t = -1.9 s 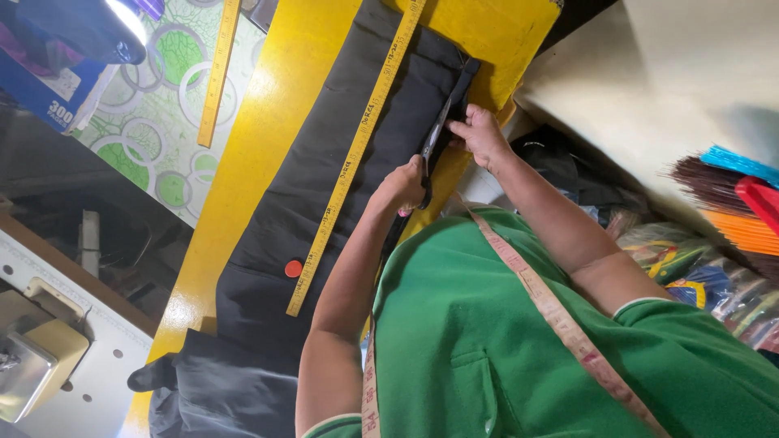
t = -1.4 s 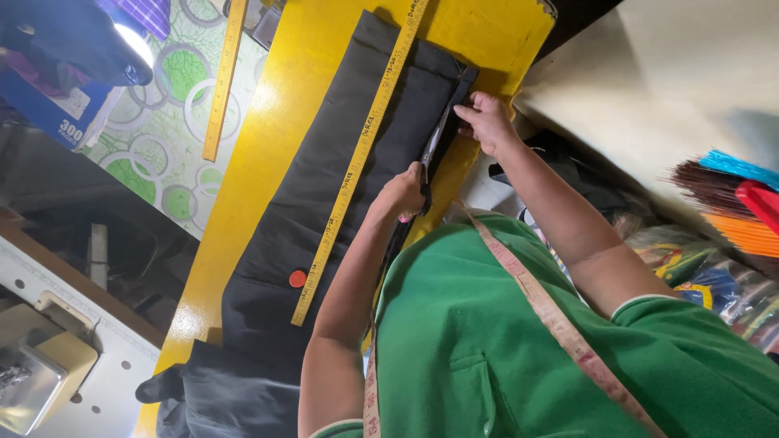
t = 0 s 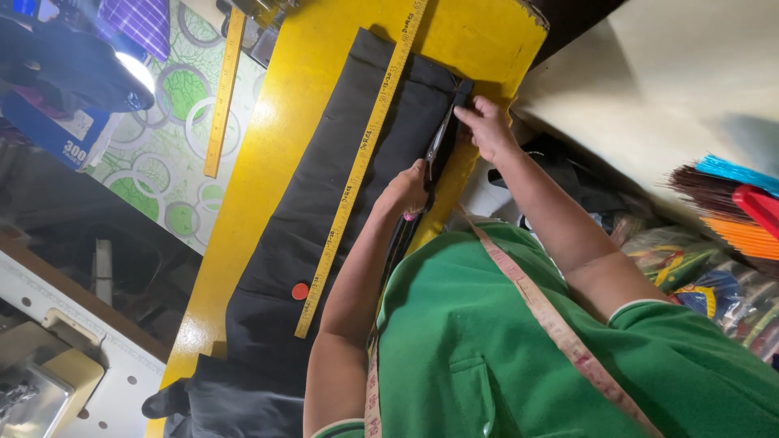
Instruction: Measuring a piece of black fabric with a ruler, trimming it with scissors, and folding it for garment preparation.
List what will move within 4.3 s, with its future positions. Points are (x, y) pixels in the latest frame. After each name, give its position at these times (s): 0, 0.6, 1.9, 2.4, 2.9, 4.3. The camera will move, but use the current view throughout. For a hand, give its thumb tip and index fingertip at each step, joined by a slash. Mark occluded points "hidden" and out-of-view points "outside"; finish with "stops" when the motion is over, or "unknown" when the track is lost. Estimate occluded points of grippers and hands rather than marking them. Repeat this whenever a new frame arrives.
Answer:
pink-handled scissors: (431, 155) (434, 143) (439, 131) (437, 129) (440, 122) (445, 114)
left hand: (426, 204)/(426, 177) (429, 187)/(426, 165) (436, 182)/(433, 157) (440, 181)/(432, 150) (432, 177)/(431, 143) (436, 161)/(437, 135)
right hand: (454, 107)/(461, 104) (457, 91)/(469, 93) (459, 95)/(465, 91) (456, 91)/(465, 93) (463, 90)/(468, 92) (464, 84)/(467, 83)

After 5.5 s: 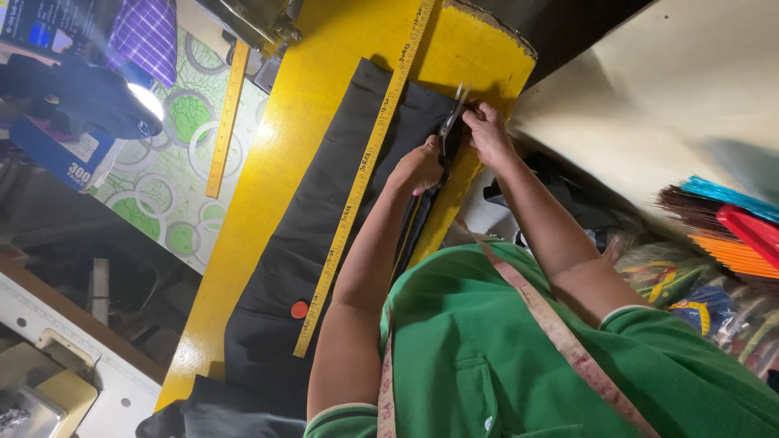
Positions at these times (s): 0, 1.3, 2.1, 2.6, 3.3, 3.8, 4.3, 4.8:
pink-handled scissors: (443, 131) (446, 129) (302, 216) (293, 244) stops
black trousers: (303, 273) (302, 275) (296, 300) stops
narrow black fabric strip: (425, 207) (426, 204) (442, 192) (387, 233) (352, 309) (348, 282) (374, 287) (403, 226)
left hand: (436, 173)/(436, 147) (441, 177)/(438, 150) (326, 255)/(305, 236) (416, 272)/(383, 214) (315, 326)/(311, 321) (360, 315)/(357, 304) (391, 312)/(385, 295) (362, 282)/(356, 263)
right hand: (461, 109)/(463, 111) (459, 110)/(459, 106) (482, 111)/(484, 111) (350, 203)/(365, 207) (335, 338)/(308, 317) (316, 296)/(312, 285) (365, 310)/(362, 303) (401, 241)/(411, 241)

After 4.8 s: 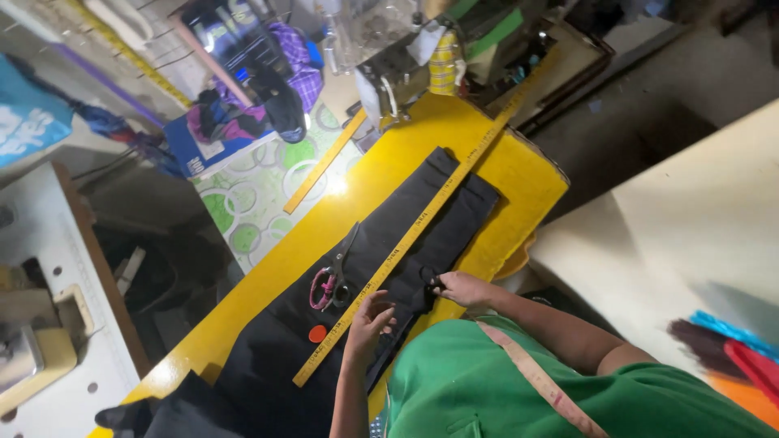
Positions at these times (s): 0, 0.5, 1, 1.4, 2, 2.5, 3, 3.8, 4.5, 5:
pink-handled scissors: (337, 268) (337, 268) (337, 268) (337, 268) (337, 268) (337, 268) (337, 268) (336, 252) (419, 143) (436, 125)
round red tailor's chalk: (318, 333) (318, 333) (318, 333) (318, 333) (318, 333) (317, 330) (302, 310) hidden hidden hidden
narrow black fabric strip: (432, 285) (377, 237) (330, 121) stops
left hand: (391, 309)/(389, 294) (363, 345)/(360, 333) (343, 380)/(337, 368) (342, 389)/(333, 377) (312, 327)/(302, 318) (326, 330)/(305, 317) (298, 304)/(290, 306) (343, 256)/(336, 252) (424, 148)/(425, 142) (449, 120)/(443, 110)
right hand: (431, 291)/(439, 294) (381, 233)/(380, 232) (351, 257)/(336, 229) outside outside (390, 314)/(394, 308) (378, 322)/(382, 317) (449, 256)/(449, 254) (476, 224)/(474, 207) (477, 222)/(476, 202)

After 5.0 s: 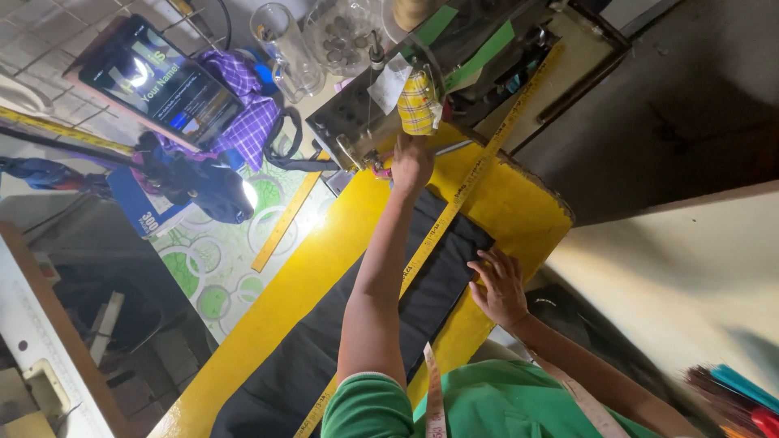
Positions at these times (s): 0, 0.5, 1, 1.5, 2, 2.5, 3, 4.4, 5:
black trousers: (292, 383) (292, 383) (292, 383) (292, 383) (292, 383) (272, 435) outside stops
long yellow ruler: (435, 236) (435, 236) (435, 236) (431, 237) (426, 230) (437, 228) (454, 250) (455, 223) (455, 223)
narrow black fabric strip: (282, 158) (282, 158) (282, 158) (282, 158) (282, 158) (282, 158) (282, 158) (303, 157) (286, 192)
left hand: (432, 152)/(424, 141) (425, 179)/(418, 158) (416, 178)/(405, 159) (438, 240)/(429, 222) (412, 263)/(408, 256) (424, 266)/(423, 254) (432, 301)/(428, 278) (334, 363)/(307, 344) (334, 358)/(305, 340)
right hand: (471, 280)/(467, 260) (470, 277)/(468, 258) (469, 277)/(467, 261) (468, 279)/(468, 263) (466, 258)/(481, 228) (412, 327)/(416, 315) (409, 357)/(399, 352) (318, 180)/(313, 167) (284, 191)/(274, 195)

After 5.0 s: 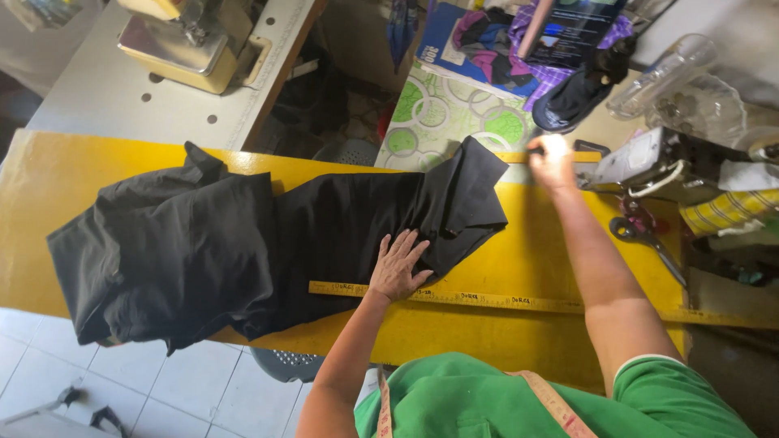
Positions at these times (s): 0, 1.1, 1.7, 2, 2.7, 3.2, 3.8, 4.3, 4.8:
narrow black fabric strip: (536, 152) (391, 300) (358, 273) (362, 288) (369, 272) (379, 288) (389, 305) hidden hidden
left hand: (432, 273)/(428, 241) (423, 301)/(440, 290) (378, 270)/(395, 266) (369, 267)/(387, 256) (375, 242)/(399, 240) (370, 245)/(388, 254) (409, 281)/(411, 288) (290, 109)/(274, 128) (256, 216)/(259, 210)
right hand: (536, 150)/(530, 145) (410, 283)/(403, 271) (376, 266)/(376, 257) (356, 294)/(341, 276) (365, 262)/(371, 250) (370, 272)/(368, 242) (420, 286)/(440, 255) (415, 284)/(439, 253) (414, 283)/(438, 251)

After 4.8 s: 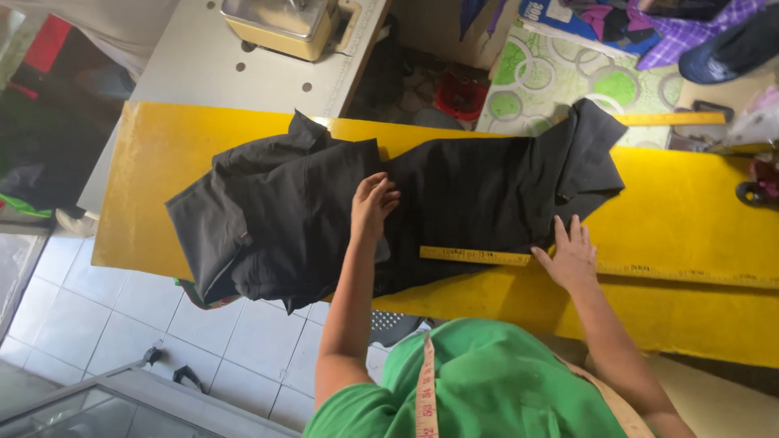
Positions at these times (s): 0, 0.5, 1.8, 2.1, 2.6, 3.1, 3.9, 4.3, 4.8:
black trousers: (402, 213) (402, 213) (401, 212) (409, 205) (410, 198) (410, 198) (400, 192) (411, 202) (394, 200)
long yellow ruler: (645, 271) (647, 269) (635, 283) (625, 280) stops
left hand: (386, 180)/(383, 174) (430, 226)/(427, 216) (463, 297)/(463, 286) (463, 300)/(463, 287) (360, 266)/(361, 267) (247, 288)/(217, 272) (506, 209)/(510, 200) (549, 267)/(561, 247) (370, 257)/(345, 247)
right hand: (533, 248)/(556, 217) (528, 256)/(542, 232) (522, 219)/(524, 218) (528, 205)/(533, 199) (564, 243)/(568, 223) (574, 266)/(578, 251) (556, 292)/(565, 278) (568, 294)/(576, 280) (601, 258)/(636, 243)

